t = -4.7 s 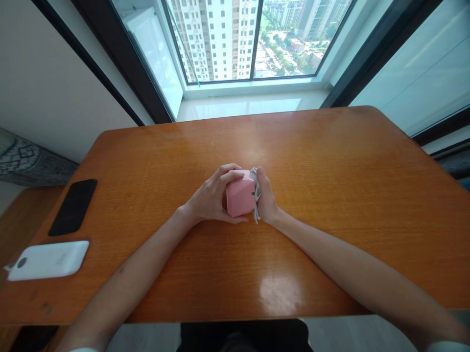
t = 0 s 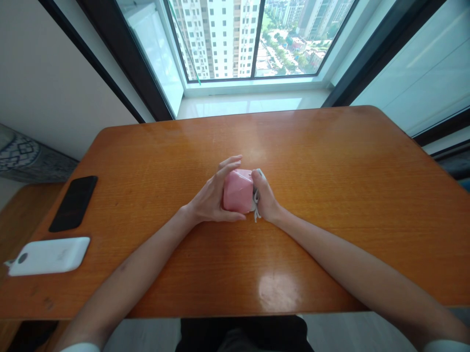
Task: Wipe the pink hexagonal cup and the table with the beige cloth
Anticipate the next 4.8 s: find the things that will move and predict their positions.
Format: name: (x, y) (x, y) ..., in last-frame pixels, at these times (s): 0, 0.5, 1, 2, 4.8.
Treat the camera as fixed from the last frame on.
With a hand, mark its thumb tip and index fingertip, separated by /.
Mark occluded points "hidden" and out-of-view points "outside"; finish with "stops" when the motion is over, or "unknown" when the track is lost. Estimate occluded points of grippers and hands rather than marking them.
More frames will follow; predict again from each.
left hand: (244, 224)/(242, 167) (244, 212)/(243, 172) (242, 221)/(244, 176) (244, 209)/(245, 177) (245, 203)/(242, 176)

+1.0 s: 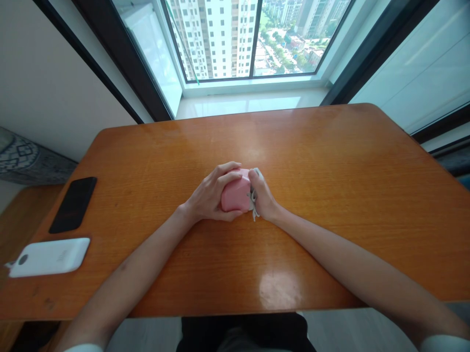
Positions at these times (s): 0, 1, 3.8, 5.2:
left hand: (241, 220)/(242, 175) (242, 208)/(243, 176) (243, 202)/(240, 175) (241, 195)/(248, 182)

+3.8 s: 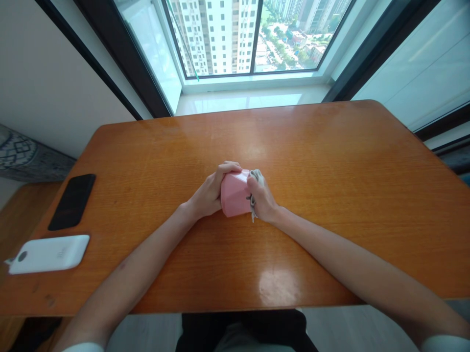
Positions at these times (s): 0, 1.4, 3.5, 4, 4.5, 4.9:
left hand: (244, 199)/(241, 172) (242, 192)/(248, 179) (240, 200)/(251, 183) (240, 187)/(244, 171) (241, 199)/(247, 183) (238, 190)/(237, 174)

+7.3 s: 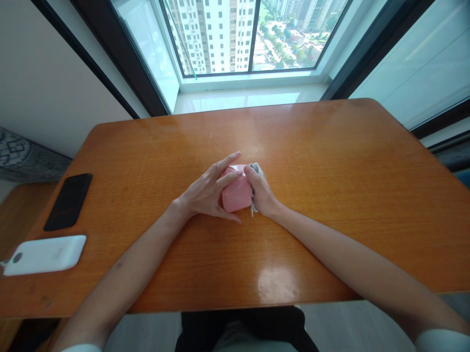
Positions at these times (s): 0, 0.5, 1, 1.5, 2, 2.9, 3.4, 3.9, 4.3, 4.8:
left hand: (239, 219)/(242, 173) (243, 216)/(240, 167) (240, 220)/(242, 169) (242, 215)/(238, 164) (239, 219)/(241, 169) (241, 215)/(242, 166) (245, 212)/(238, 160) (242, 212)/(240, 165) (244, 207)/(238, 163) (243, 217)/(242, 168)

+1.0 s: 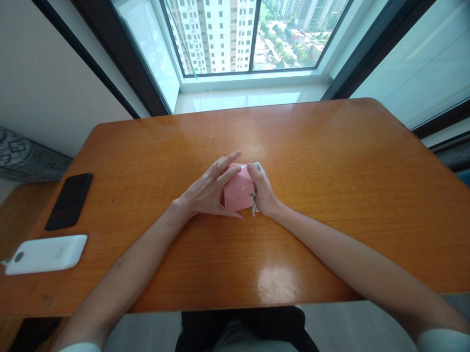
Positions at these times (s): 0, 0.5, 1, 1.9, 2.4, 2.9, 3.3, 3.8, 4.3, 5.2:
left hand: (241, 220)/(242, 168) (243, 215)/(239, 164) (239, 219)/(241, 169) (242, 215)/(242, 166) (245, 211)/(239, 160) (242, 212)/(240, 164) (245, 207)/(239, 162) (244, 217)/(243, 167) stops
right hand: (248, 163)/(238, 179) (243, 172)/(240, 186) (249, 164)/(234, 178) (250, 161)/(240, 179) (247, 165)/(240, 180) unknown

